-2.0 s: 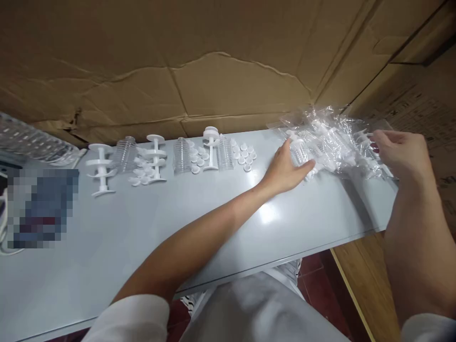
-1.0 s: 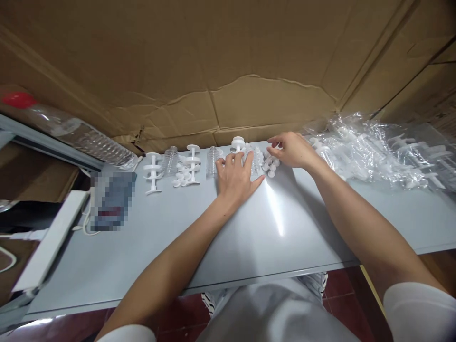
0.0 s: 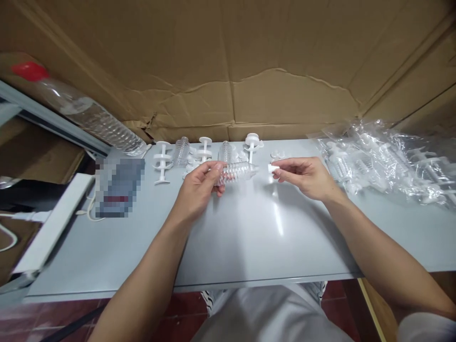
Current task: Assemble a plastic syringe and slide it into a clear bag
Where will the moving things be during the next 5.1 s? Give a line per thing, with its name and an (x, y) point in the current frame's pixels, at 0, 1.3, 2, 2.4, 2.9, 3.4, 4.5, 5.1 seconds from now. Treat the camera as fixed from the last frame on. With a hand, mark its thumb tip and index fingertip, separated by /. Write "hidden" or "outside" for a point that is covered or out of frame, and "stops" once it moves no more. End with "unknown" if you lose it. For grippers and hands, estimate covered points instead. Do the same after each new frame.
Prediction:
clear ribbed syringe barrel: (237, 172) (226, 168) (224, 167) (245, 185) (246, 188) (246, 193) (248, 187) (254, 185)
white nozzle cap: (273, 169) hidden hidden (271, 183) (271, 186) (272, 189) (273, 186) (280, 180)
left hand: (225, 164)/(227, 168) (215, 162)/(218, 164) (212, 161)/(215, 162) (234, 176)/(235, 179) (237, 175)/(240, 186) (234, 177)/(238, 189) (239, 186)/(237, 182) (246, 192)/(244, 181)
right hand: (273, 175)/(270, 169) (267, 143)/(264, 142) (278, 141)/(277, 142) (275, 190)/(271, 184) (278, 193)/(270, 187) (282, 198)/(273, 185) (277, 192)/(273, 186) (281, 181)/(278, 185)

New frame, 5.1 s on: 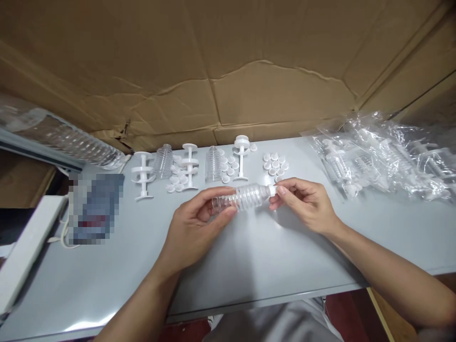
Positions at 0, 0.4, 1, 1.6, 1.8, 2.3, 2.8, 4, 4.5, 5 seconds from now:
clear ribbed syringe barrel: (244, 199) (244, 199) (254, 205) (249, 205) (247, 206) (245, 219) (253, 220) (252, 209) (255, 213) (299, 162)
white nozzle cap: (273, 190) (273, 192) (284, 196) (279, 199) (278, 201) (276, 216) (283, 219) (279, 202) (281, 202) hidden
left hand: (235, 208)/(233, 195) (236, 203)/(230, 192) (244, 219)/(243, 205) (244, 211)/(240, 200) (245, 213)/(241, 201) (242, 201)/(236, 228) (242, 200)/(245, 223) (251, 223)/(252, 189) (254, 227)/(256, 198) (253, 163)/(250, 140)
right hand: (274, 192)/(271, 196) (277, 194)/(273, 194) (285, 183)/(294, 206) (283, 191)/(289, 209) (281, 191)/(292, 215) (277, 222)/(287, 220) (290, 215)/(299, 220) (274, 183)/(291, 210) (275, 182)/(295, 209) (329, 145)/(314, 168)

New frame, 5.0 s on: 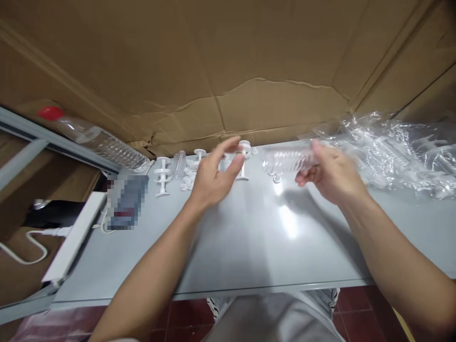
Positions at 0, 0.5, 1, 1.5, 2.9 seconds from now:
clear ribbed syringe barrel: (286, 160) (313, 136) (311, 138) (282, 181) (270, 222)
white syringe plunger with collar: (244, 160) (245, 150) (248, 150) (276, 240) (232, 227)
left hand: (246, 161)/(245, 142) (247, 156)/(240, 155) (249, 159)/(246, 159) (268, 219)/(286, 236) (247, 238)/(242, 214)
right hand: (308, 143)/(303, 165) (341, 120)/(333, 146) (336, 123)/(329, 147) (304, 178)/(300, 201) (286, 204)/(291, 226)

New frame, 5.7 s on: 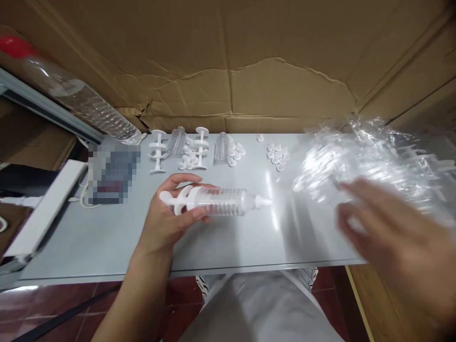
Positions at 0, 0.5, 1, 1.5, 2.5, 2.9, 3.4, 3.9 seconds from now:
clear ribbed syringe barrel: (224, 201) (211, 213) (205, 216) (227, 203) (262, 221) (264, 223) (286, 221) hidden
white nozzle cap: (261, 201) (243, 208) (238, 211) (262, 198) hidden hidden hidden hidden
white syringe plunger with collar: (180, 200) (170, 218) (166, 222) (183, 208) (234, 220) (237, 222) (257, 224) hidden
clear plastic bag: (324, 171) (305, 226) (283, 222) (305, 225) (300, 214) (296, 216) (294, 215) (325, 210)
left hand: (209, 210)/(199, 184) (197, 224)/(184, 201) (191, 224)/(178, 204) (213, 213)/(199, 191) (249, 228)/(243, 203) (235, 227)/(232, 213) (256, 242)/(255, 220) (318, 191)/(323, 200)
right hand: (327, 230)/(317, 227) (267, 239)/(275, 212) (282, 190)/(278, 195) (264, 217)/(270, 204) (271, 228)/(263, 217) (266, 230)/(258, 220) (266, 236)/(259, 217) (317, 136)/(301, 145)

